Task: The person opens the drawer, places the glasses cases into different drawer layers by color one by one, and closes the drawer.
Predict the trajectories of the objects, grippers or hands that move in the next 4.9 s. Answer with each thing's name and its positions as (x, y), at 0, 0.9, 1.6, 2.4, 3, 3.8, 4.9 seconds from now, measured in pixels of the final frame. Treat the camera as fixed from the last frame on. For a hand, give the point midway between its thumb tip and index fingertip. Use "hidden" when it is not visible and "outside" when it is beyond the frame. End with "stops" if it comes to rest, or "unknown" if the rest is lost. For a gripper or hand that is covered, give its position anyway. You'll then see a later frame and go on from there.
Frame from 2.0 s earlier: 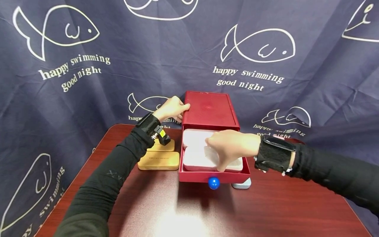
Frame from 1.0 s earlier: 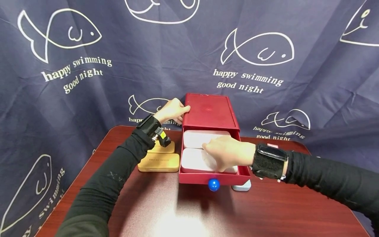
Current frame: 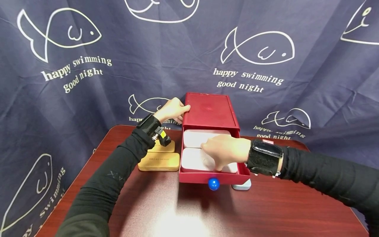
red drawer with blue knob: (213, 171) (213, 171) (213, 171) (214, 171) (214, 171) (215, 164) (213, 152)
right hand: (212, 165) (208, 161) (204, 183) (207, 185) (206, 186) (207, 176) (202, 163)

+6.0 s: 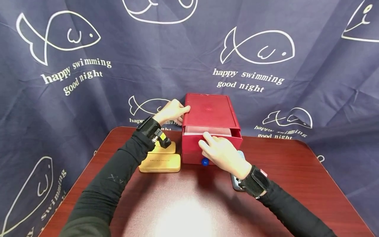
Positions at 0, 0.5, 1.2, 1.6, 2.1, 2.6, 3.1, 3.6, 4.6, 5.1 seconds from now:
red drawer with blue knob: hidden (207, 148) (207, 148) (207, 148) (207, 148) (207, 148) (207, 148) (208, 148) (208, 152) (208, 156)
right hand: (201, 148) (199, 142) (200, 138) (200, 138) (201, 138) (202, 142) (202, 154) (202, 155) (198, 158) (200, 168)

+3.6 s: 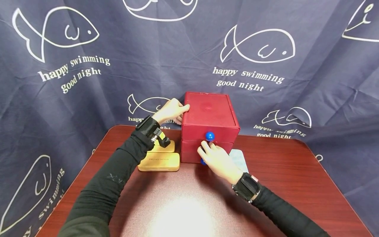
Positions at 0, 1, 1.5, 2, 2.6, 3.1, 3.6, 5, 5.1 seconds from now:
red drawer with blue knob: (207, 147) (207, 151) (208, 155) (209, 162) (210, 166) stops
right hand: (202, 154) (198, 157) (199, 167) (200, 181) (202, 192) (204, 199) (204, 200) (235, 158) (239, 156)

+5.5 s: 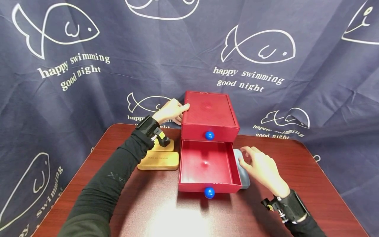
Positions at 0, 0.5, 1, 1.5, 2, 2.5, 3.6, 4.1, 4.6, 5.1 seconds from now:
light blue glasses case: (242, 169) (242, 169) (242, 169) (240, 166) (240, 166) (243, 167) (247, 166) (249, 163) (255, 150) (261, 137)
right hand: (241, 157) (235, 162) (236, 165) (240, 167) (240, 166) (239, 171) (245, 171) (248, 166) (253, 150) (260, 137)

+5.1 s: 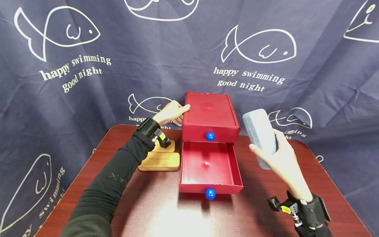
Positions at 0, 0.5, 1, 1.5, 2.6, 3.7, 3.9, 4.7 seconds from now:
light blue glasses case: (261, 138) (257, 133) (241, 138) (227, 148) (217, 159) (213, 160) (212, 160) (209, 159)
right hand: (261, 138) (255, 135) (241, 145) (228, 154) (222, 162) (214, 162) (213, 162) (208, 161)

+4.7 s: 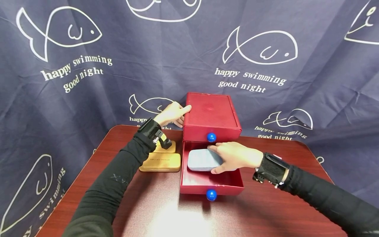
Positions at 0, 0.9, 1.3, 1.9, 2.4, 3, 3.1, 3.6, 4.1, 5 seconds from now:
right hand: (209, 162) (207, 163) (205, 162) (206, 164) (207, 166) (206, 165) (206, 165) (205, 162) (208, 160) (205, 176)

